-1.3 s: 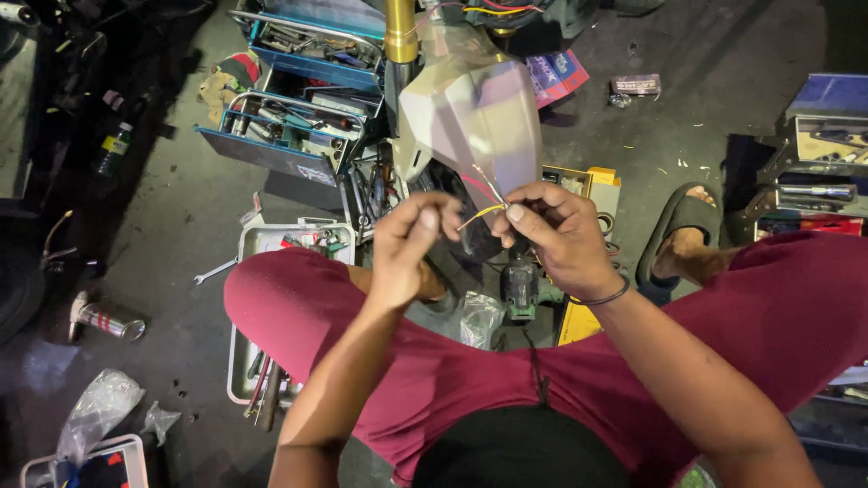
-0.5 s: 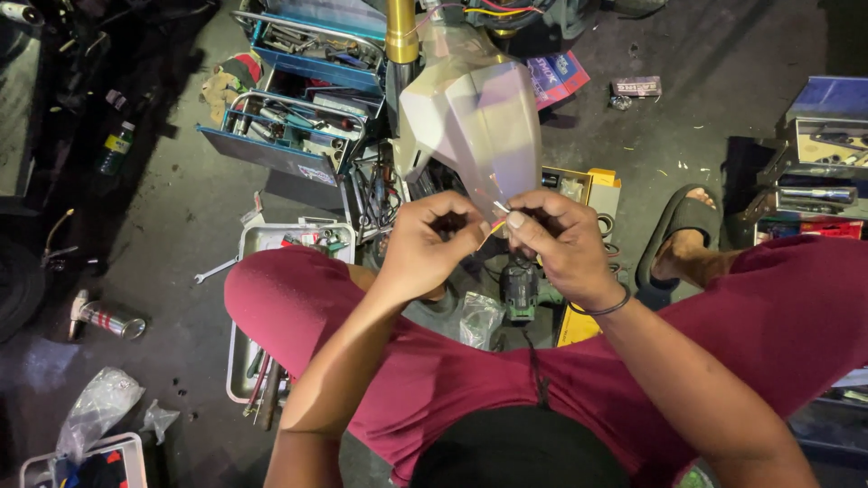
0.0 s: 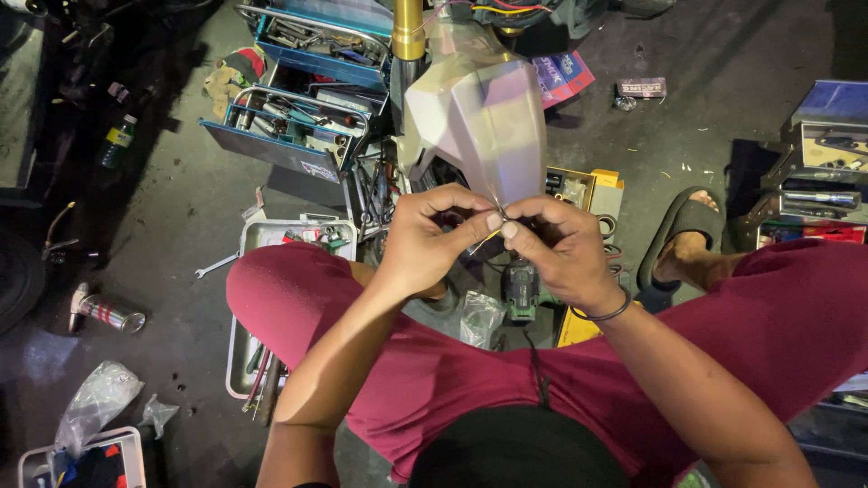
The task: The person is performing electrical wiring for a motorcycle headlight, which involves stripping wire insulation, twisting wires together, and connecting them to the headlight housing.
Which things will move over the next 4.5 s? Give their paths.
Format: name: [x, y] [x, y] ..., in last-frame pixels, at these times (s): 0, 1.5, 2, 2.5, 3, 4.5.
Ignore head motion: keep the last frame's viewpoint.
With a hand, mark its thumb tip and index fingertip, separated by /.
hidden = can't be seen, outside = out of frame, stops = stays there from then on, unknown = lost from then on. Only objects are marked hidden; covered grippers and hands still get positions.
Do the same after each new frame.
black cable with colored wire ends: [502, 224] [512, 235] [511, 254] [502, 255] [510, 258] [506, 252]
left hand: [498, 220]/[492, 212] [508, 254]/[502, 261] [473, 246]/[487, 235] [478, 262]/[485, 238] [478, 243]/[484, 238] [481, 251]/[486, 248]
right hand: [504, 227]/[506, 215] [517, 223]/[520, 222] [506, 237]/[508, 239] [500, 232]/[505, 230] [519, 253]/[528, 231] [521, 242]/[543, 237]

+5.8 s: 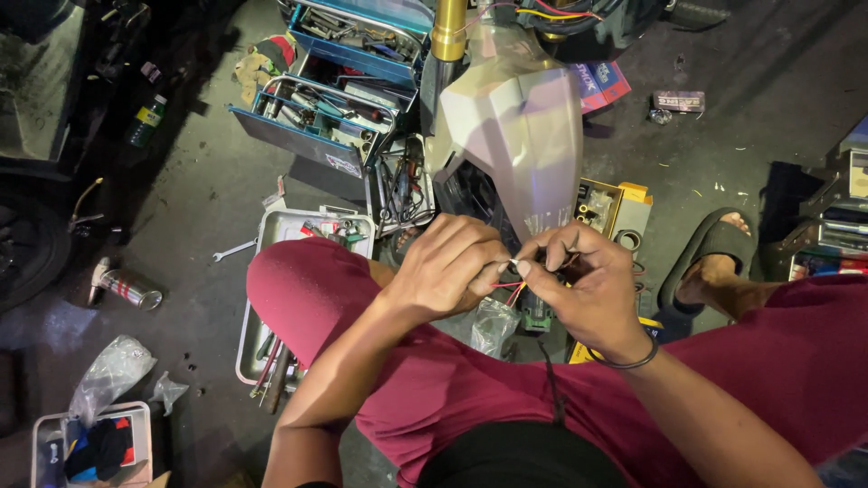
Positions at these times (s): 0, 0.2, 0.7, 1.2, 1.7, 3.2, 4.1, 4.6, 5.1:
black cable with colored wire ends: [522, 278] [524, 278] [528, 270] [530, 273] [531, 272] [534, 270] [526, 251] [521, 255] [521, 263]
left hand: [502, 262]/[505, 252] [502, 265]/[506, 254] [508, 258]/[507, 270] [505, 264]/[521, 253] [500, 262]/[512, 242] [494, 245]/[500, 232] [486, 233]/[492, 227] [500, 224]/[516, 203] [507, 233]/[523, 239]
right hand: [518, 265]/[552, 274] [519, 263]/[558, 276] [523, 252]/[556, 280] [530, 259]/[570, 279] [529, 260]/[571, 279] [534, 255]/[581, 270] [534, 261]/[536, 239] [531, 248]/[527, 244] [520, 259]/[518, 254]

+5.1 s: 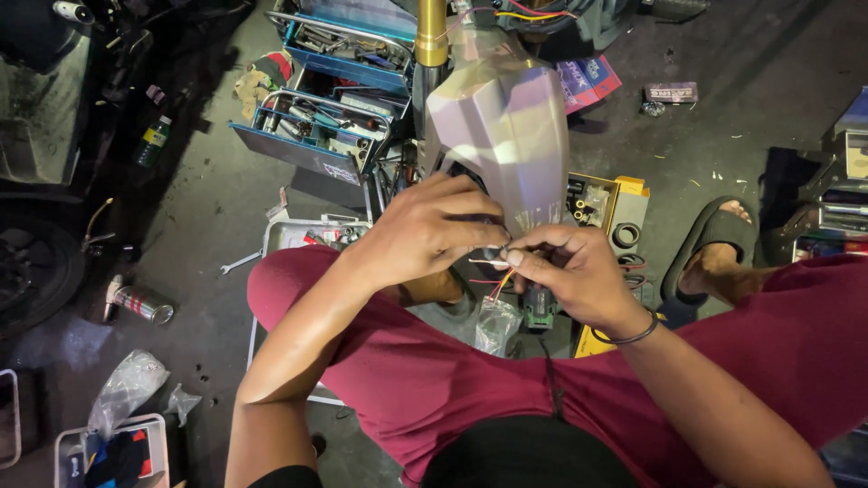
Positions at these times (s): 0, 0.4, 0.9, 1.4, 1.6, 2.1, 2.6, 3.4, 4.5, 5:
black cable with colored wire ends: [510, 263] [506, 272] [472, 277] [471, 292] [460, 292] [461, 299] [450, 309] [465, 309] [524, 285] [528, 283]
left hand: [493, 234]/[509, 238] [488, 255]/[502, 248] [490, 255]/[493, 263] [474, 267]/[486, 254] [479, 264]/[476, 254] [480, 268]/[492, 251] [483, 254]/[509, 242] [480, 265]/[489, 256] [486, 266]/[505, 251] [499, 265]/[504, 246]
right hand: [510, 259]/[510, 254] [513, 261]/[513, 260] [499, 266]/[495, 267] [518, 271]/[517, 270] [520, 271]/[513, 263] [529, 265]/[524, 262] [532, 268]/[529, 258] [529, 274]/[525, 273] stops

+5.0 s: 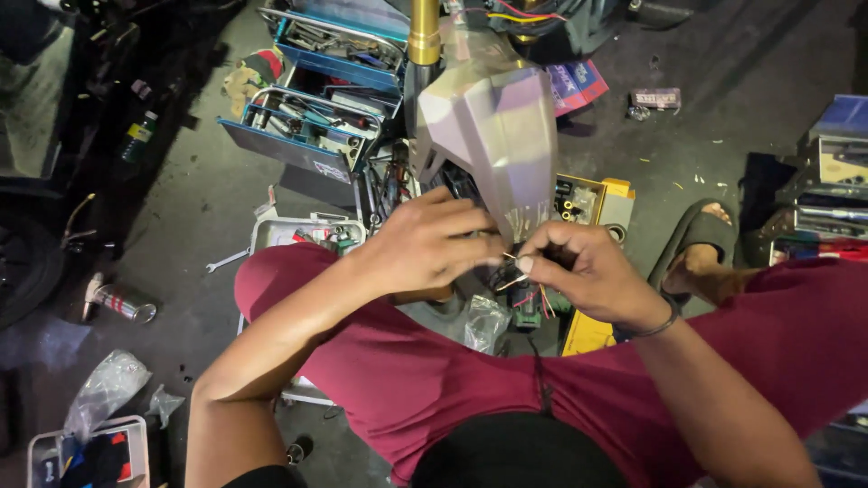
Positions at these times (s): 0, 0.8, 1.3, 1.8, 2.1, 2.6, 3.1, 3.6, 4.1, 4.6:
black cable with colored wire ends: [529, 275] [610, 190] [615, 229] [595, 263] stops
silver motorcycle headlight housing: outside outside outside outside outside outside outside [730, 342] outside outside
left hand: [499, 259]/[503, 241] [325, 254]/[277, 210] unknown
right hand: [525, 263]/[528, 269] [617, 170]/[614, 167] [622, 198]/[621, 202] [632, 118]/[645, 116] outside outside [588, 86]/[622, 34] [844, 431]/[817, 325] outside outside

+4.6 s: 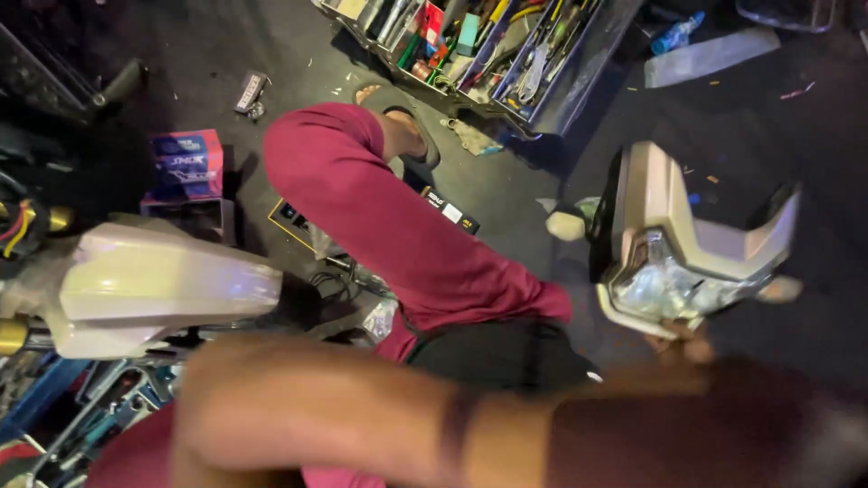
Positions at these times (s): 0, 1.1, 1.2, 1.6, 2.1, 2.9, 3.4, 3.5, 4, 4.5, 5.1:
relay block with colored wiring harness: [14, 237] [14, 237] [14, 237] [14, 237] [12, 259] [6, 273] [7, 284] outside outside outside outside
left hand: [751, 449]/[818, 438] [205, 258]/[190, 240] [90, 267]/[87, 257] outside [19, 289]/[12, 279] outside outside outside outside outside outside

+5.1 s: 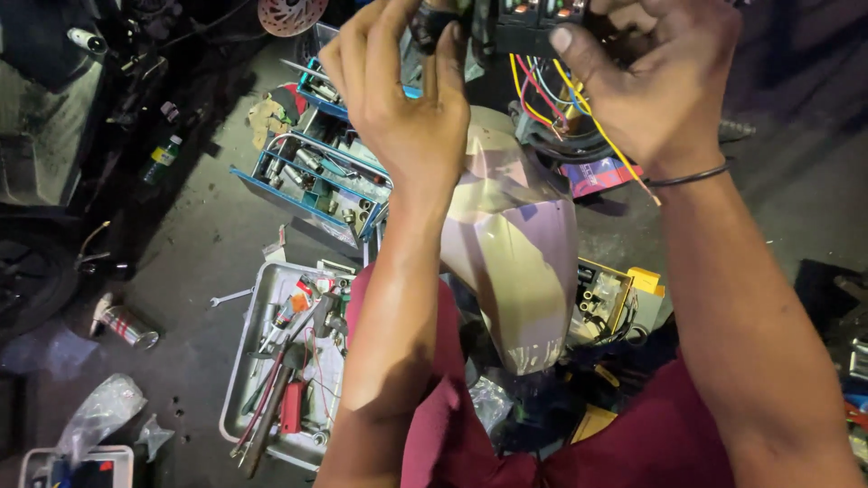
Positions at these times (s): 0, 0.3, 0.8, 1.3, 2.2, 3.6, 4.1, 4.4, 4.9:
relay block with colored wiring harness: [536, 23] [531, 26] [527, 29] [502, 32] [505, 30] outside [543, 1] [577, 0] [569, 2]
left hand: [449, 36]/outside [494, 60]/[461, 5] [497, 69]/[480, 4] [479, 76]/[481, 7] [504, 77]/[487, 3] [535, 61]/outside [528, 68]/outside [474, 35]/outside [528, 26]/outside
right hand: [570, 39]/[595, 27] [561, 32]/[590, 24] [552, 24]/[594, 38] [536, 15]/[585, 43] [533, 31]/[556, 7] [553, 55]/outside [565, 47]/[593, 4] [577, 59]/[618, 10] [576, 60]/[599, 14]

